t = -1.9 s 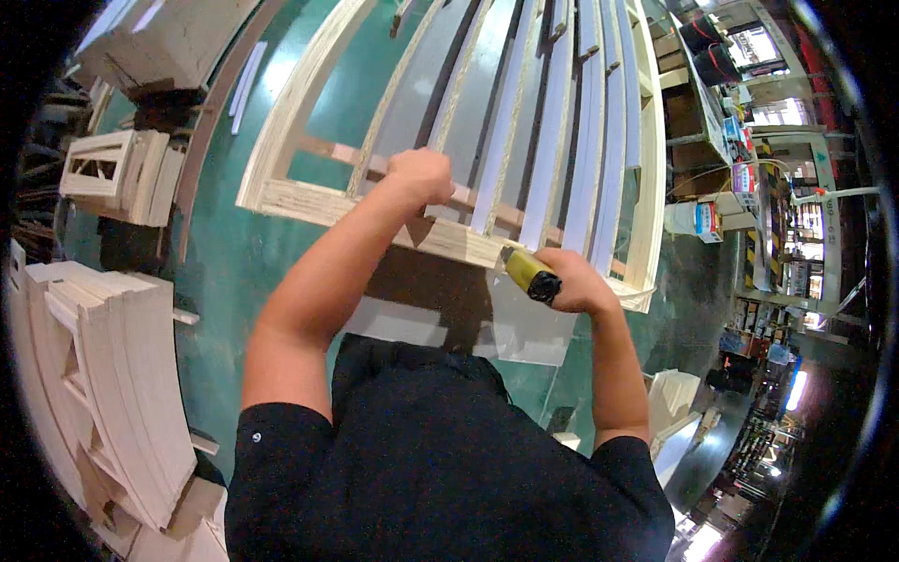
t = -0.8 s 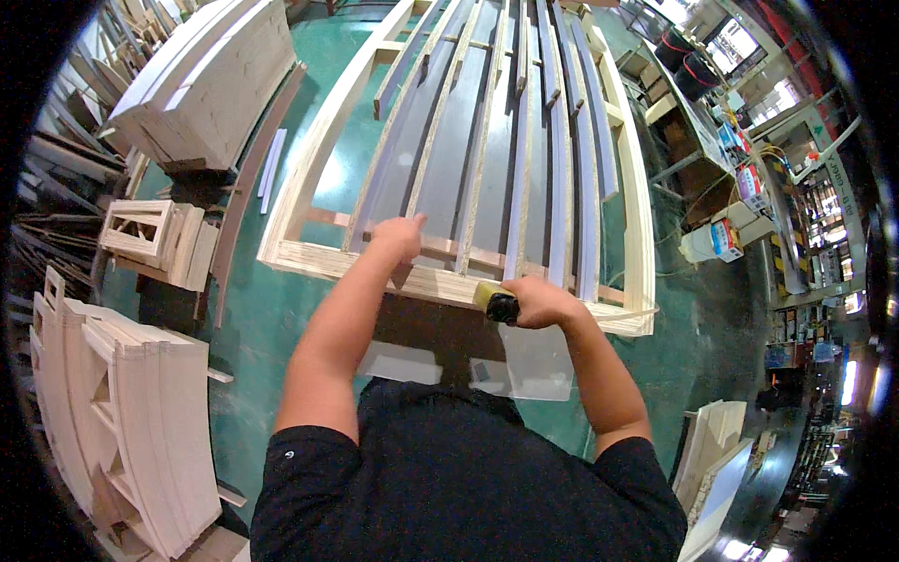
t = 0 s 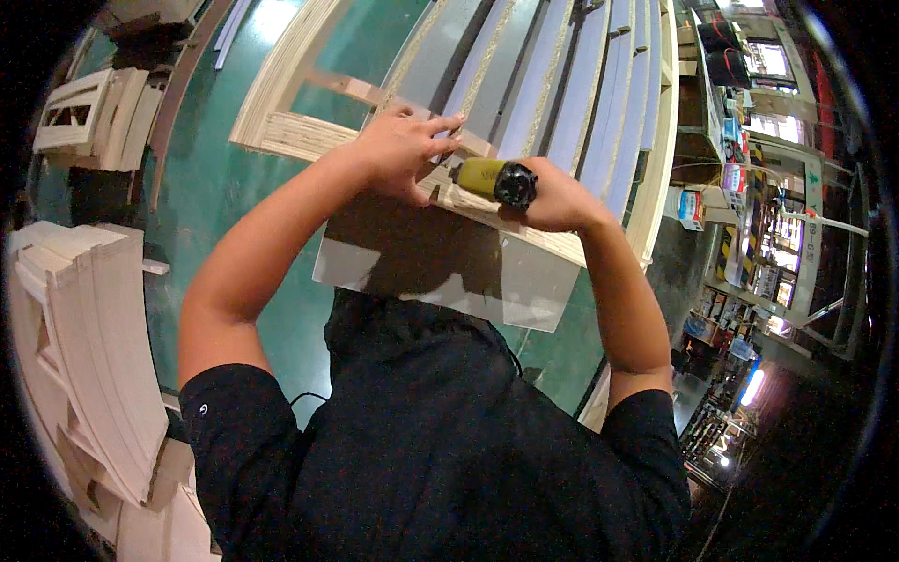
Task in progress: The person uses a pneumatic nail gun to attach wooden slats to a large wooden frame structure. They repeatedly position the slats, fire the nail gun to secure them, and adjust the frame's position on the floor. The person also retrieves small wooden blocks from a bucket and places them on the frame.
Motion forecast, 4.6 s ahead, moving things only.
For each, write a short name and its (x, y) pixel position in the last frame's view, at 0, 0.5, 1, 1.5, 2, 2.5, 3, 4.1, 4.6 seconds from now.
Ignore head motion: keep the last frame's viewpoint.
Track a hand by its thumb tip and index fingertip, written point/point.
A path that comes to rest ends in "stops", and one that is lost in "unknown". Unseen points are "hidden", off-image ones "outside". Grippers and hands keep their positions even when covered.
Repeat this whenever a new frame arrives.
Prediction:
yellow and black pneumatic nail gun: (494, 181) (489, 173) (490, 176) (496, 188) (422, 132) (431, 142) (425, 144) (420, 131) (487, 210)
left hand: (413, 201)/(456, 140) (419, 201)/(458, 143) (417, 202)/(460, 141) (372, 181)/(420, 104) (356, 165)/(397, 111) (399, 95)/(418, 86) (383, 109)/(416, 91) (352, 169)/(399, 111) (363, 151)/(388, 111)
right hand: (509, 214)/(501, 191) (497, 205)/(487, 182) (496, 207)/(490, 185) (503, 213)/(498, 193) (430, 168)/(427, 150) (436, 178)/(436, 161) (431, 177)/(430, 160) (419, 169)/(412, 143) (494, 243)/(487, 221)

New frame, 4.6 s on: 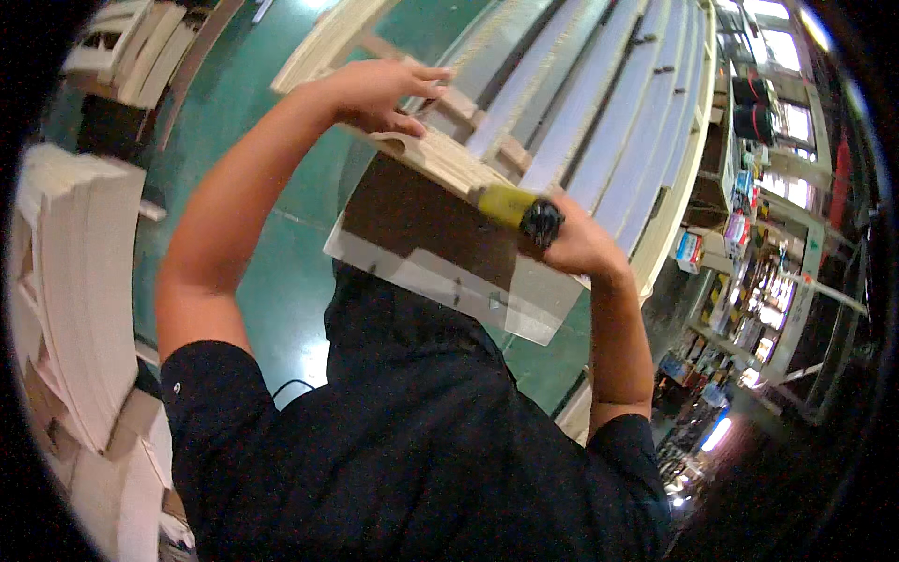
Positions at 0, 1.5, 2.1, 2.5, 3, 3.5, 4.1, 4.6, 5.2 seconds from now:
yellow and black pneumatic nail gun: (520, 214) (566, 375) (649, 258) (701, 184) (731, 82) (693, 78) (691, 72) (691, 36) (697, 19)
left hand: (402, 130)/(435, 95) (662, 346)/(656, 343) (707, 229)/(709, 220) (686, 110)/(685, 93) (657, 92)/(652, 82) (661, 91)/(658, 85) (664, 88)/(660, 82) (661, 92)/(656, 81) (679, 51)/(676, 40)
right hand: (520, 247)/(517, 225) (559, 380)/(558, 380) (646, 255)/(646, 255) (699, 183)/(695, 174) (736, 88)/(729, 79) (703, 82)/(690, 75) (702, 83)/(685, 67) (702, 47)/(688, 32) (706, 27)/(692, 15)

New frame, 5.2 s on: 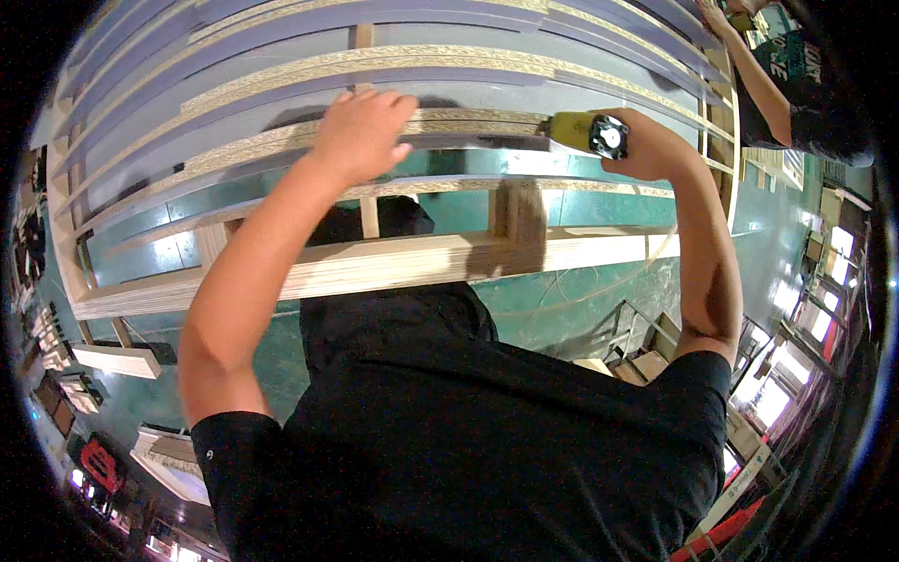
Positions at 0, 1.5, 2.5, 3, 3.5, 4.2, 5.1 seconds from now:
yellow and black pneumatic nail gun: (589, 133) (588, 60) (589, 69) (587, 18) (271, 51) (247, 59) outside
left hand: (405, 140)/(408, 107) (498, 88)/(504, 40) (486, 73)/(489, 60) (485, 89)/(487, 50) (230, 113)/(228, 88) (240, 106)/(242, 90) (250, 38)/(251, 12)
right hand: (603, 167)/(586, 120) (611, 91)/(595, 51) (607, 96)/(592, 54) (597, 46)/(595, 35) (290, 71)/(285, 40) (257, 81)/(257, 49) (265, 17)/outside

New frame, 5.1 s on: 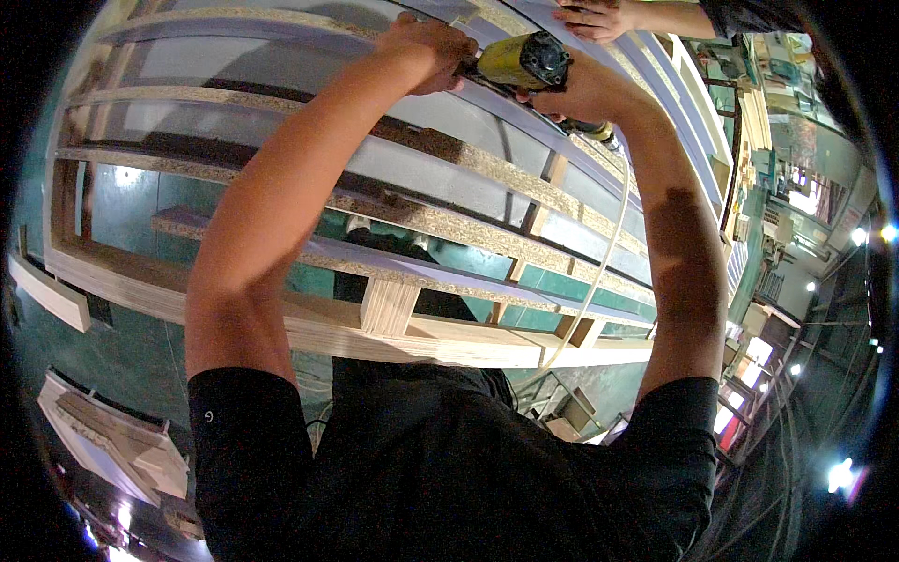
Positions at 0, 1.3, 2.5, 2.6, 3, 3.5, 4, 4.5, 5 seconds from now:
yellow and black pneumatic nail gun: (523, 63) (644, 208) (665, 217) (675, 259) (525, 436) (422, 481) (437, 484) hidden hidden
left hand: (456, 79)/(466, 49) (472, 95)/(490, 54) (565, 153)/(575, 130) (566, 153)/(574, 130) (563, 142)/(573, 113) (587, 211)/(596, 190) (397, 394)/(401, 385) (303, 345)/(297, 334) (171, 374)/(172, 376)
right hand: (529, 110)/(525, 74) (650, 234)/(649, 210) (659, 238)/(661, 226) (666, 277)/(667, 271) (530, 431)/(522, 429) (414, 479)/(416, 489) (430, 483)/(435, 489) (388, 379)/(390, 373) (269, 284)/(273, 281)

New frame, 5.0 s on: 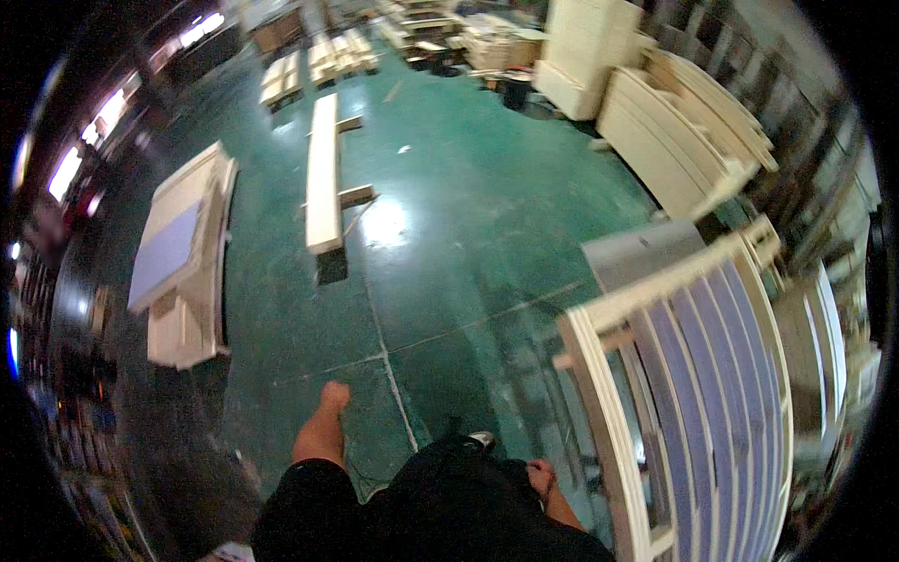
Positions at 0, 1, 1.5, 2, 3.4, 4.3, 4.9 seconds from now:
long curved plywood beam: (334, 171) (334, 171) (320, 186) (309, 154) (358, 98) outside outside
long curved plywood beam: (329, 171) (329, 171) (329, 171) (315, 171) (402, 104) (640, 538) (655, 559)
left hand: (353, 395)/(349, 396) (277, 287)/(282, 300) (254, 293)/(256, 305) (306, 202)/(311, 211) (308, 107)/(348, 105) (529, 422)/(591, 422) (613, 525)/(661, 518)
right hand: (527, 467)/(527, 467) (339, 247)/(348, 246) (334, 234)/(341, 236) (330, 237)/(342, 238) (306, 231)/(360, 212) (599, 559)/(629, 523) outside

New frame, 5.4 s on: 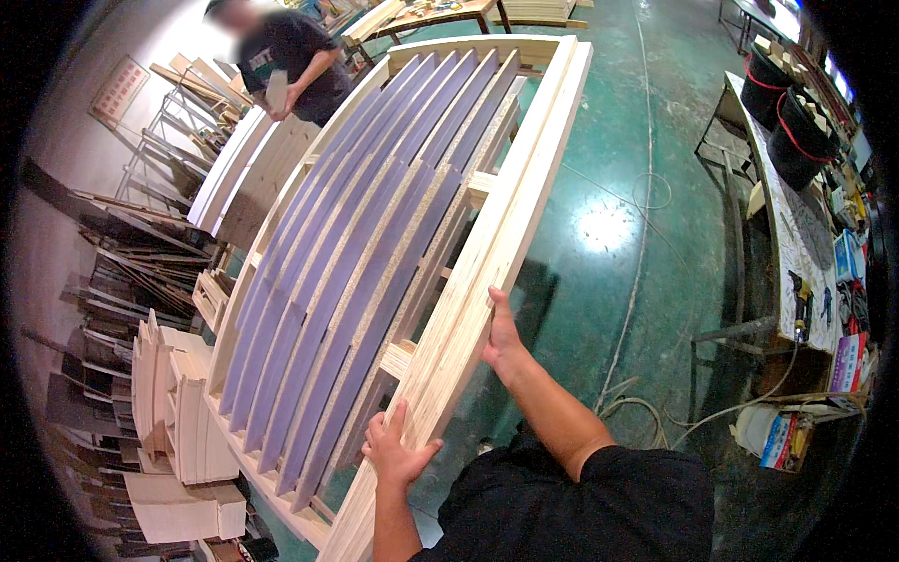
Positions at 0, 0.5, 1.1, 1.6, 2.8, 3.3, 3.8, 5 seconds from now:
long curved plywood beam: (489, 288) (478, 318) (469, 336) (487, 309) (297, 446) (221, 340) (193, 306) hidden
long curved plywood beam: (468, 278) (466, 287) (467, 283) (483, 225) hidden (356, 454) (356, 454) (473, 207)
left hand: (440, 449)/(401, 405) (409, 426)/(398, 398) (397, 403)/(398, 395) (403, 384)/(400, 385) (312, 451)/(324, 418) (233, 334)/(225, 325) (226, 327)/(220, 319) (381, 437)/(358, 415)
right hand: (490, 287)/(463, 286) (467, 300)/(465, 297) (482, 301)/(478, 301) (471, 306)/(468, 305) (433, 244)/(417, 230) (258, 157)/(260, 159) (249, 189)/(249, 181) (722, 385)/(726, 385)

